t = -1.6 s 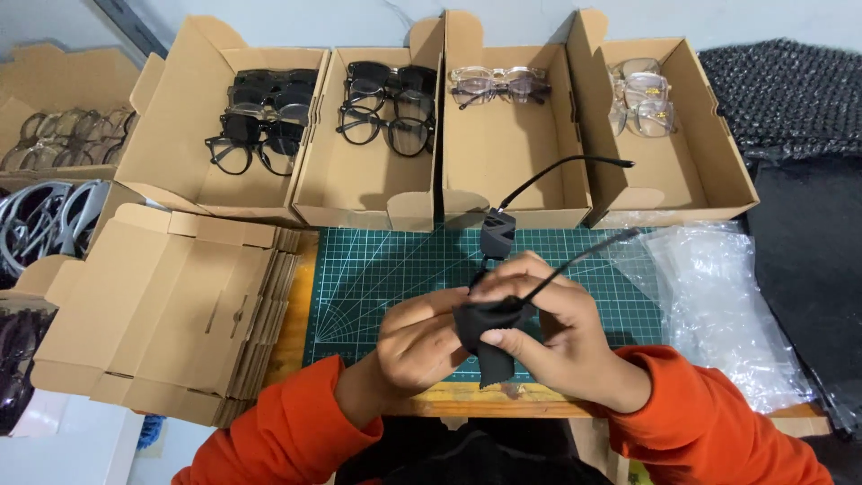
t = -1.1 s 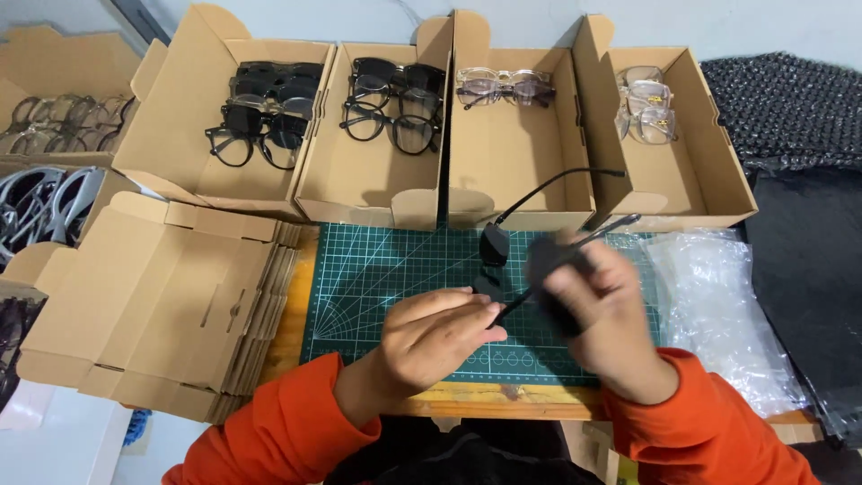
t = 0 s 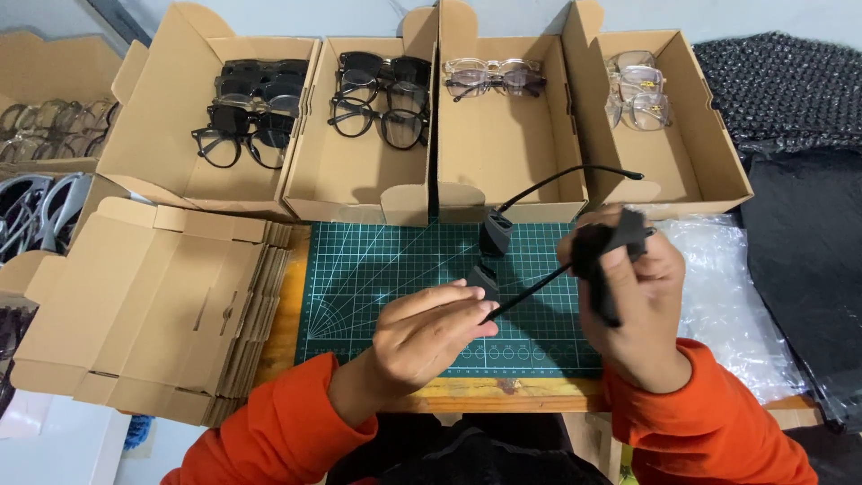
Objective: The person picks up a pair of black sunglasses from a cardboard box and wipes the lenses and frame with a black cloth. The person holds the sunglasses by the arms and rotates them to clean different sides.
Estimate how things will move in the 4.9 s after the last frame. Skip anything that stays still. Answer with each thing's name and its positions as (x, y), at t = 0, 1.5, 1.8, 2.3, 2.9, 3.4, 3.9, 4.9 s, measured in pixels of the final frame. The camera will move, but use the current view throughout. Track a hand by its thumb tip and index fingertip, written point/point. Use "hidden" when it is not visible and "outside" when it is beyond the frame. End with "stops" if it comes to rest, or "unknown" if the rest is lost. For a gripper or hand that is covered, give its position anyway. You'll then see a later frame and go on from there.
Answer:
black cleaning cloth: (605, 259) (575, 267) (550, 290) (505, 321) (507, 320) (505, 323) (520, 312) (585, 271)
right hand: (591, 241)/(566, 248) (563, 272)/(566, 264) (549, 284)/(548, 273) (505, 323)/(514, 295) (509, 325)/(521, 295) (498, 330)/(511, 299) (521, 309)/(532, 289) (580, 277)/(569, 280)

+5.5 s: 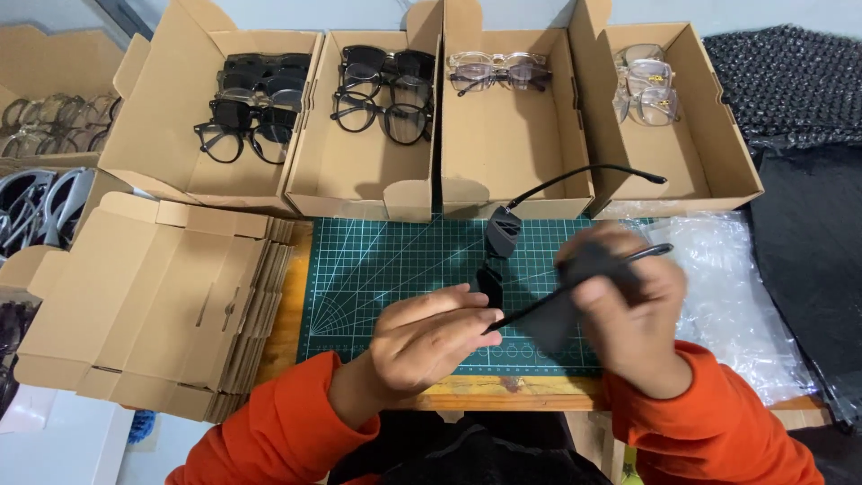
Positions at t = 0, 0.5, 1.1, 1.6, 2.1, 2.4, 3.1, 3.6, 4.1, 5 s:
black cleaning cloth: (576, 288) (519, 318) (513, 314) (501, 318) (513, 302) (538, 289) (587, 262) (604, 258) (594, 265) (653, 193)
left hand: (506, 335)/(489, 318) (495, 330)/(484, 316) (492, 325)/(481, 313) (483, 314)/(478, 310) (497, 325)/(484, 309) (500, 325)/(485, 308) (501, 327)/(488, 309) (505, 330)/(489, 311) (503, 328)/(489, 311) (468, 301)/(460, 291)
right hand: (576, 288)/(572, 271) (512, 321)/(523, 299) (512, 314)/(519, 298) (493, 324)/(510, 301) (516, 299)/(526, 284) (537, 283)/(536, 277) (581, 265)/(570, 255) (597, 261)/(584, 250) (584, 268)/(580, 264) (659, 193)/(656, 188)

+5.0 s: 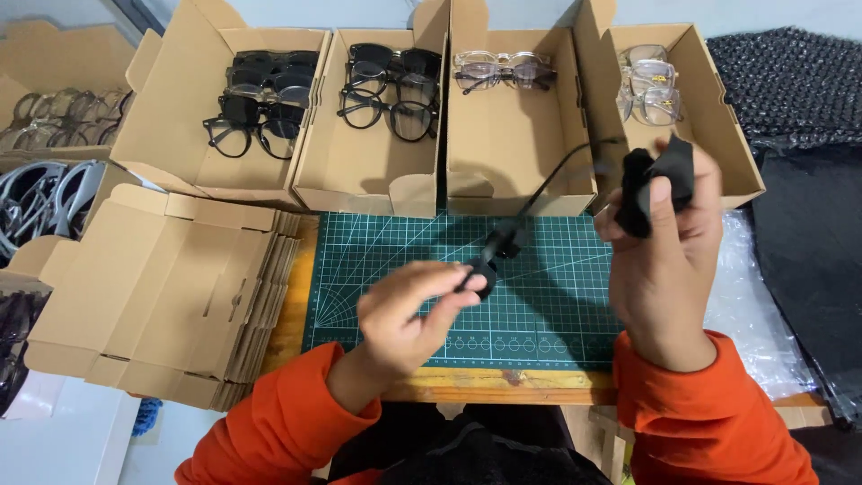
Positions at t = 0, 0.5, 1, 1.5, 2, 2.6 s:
black sunglasses: (498, 253) (477, 259) (486, 276) (493, 269) (520, 276) (547, 261)
black cleaning cloth: (655, 183) (568, 223) (543, 221) (462, 275) (497, 285) (547, 232)
left hand: (472, 290)/(465, 279) (411, 240)/(411, 222) (441, 247)/(444, 230) (448, 251)/(446, 231) (469, 282)/(477, 251) (495, 292)/(512, 267)
right hand: (661, 182)/(658, 179) (591, 212)/(603, 223) (525, 231)/(575, 232) (482, 303)/(469, 265) (505, 286)/(512, 274) (584, 225)/(592, 230)

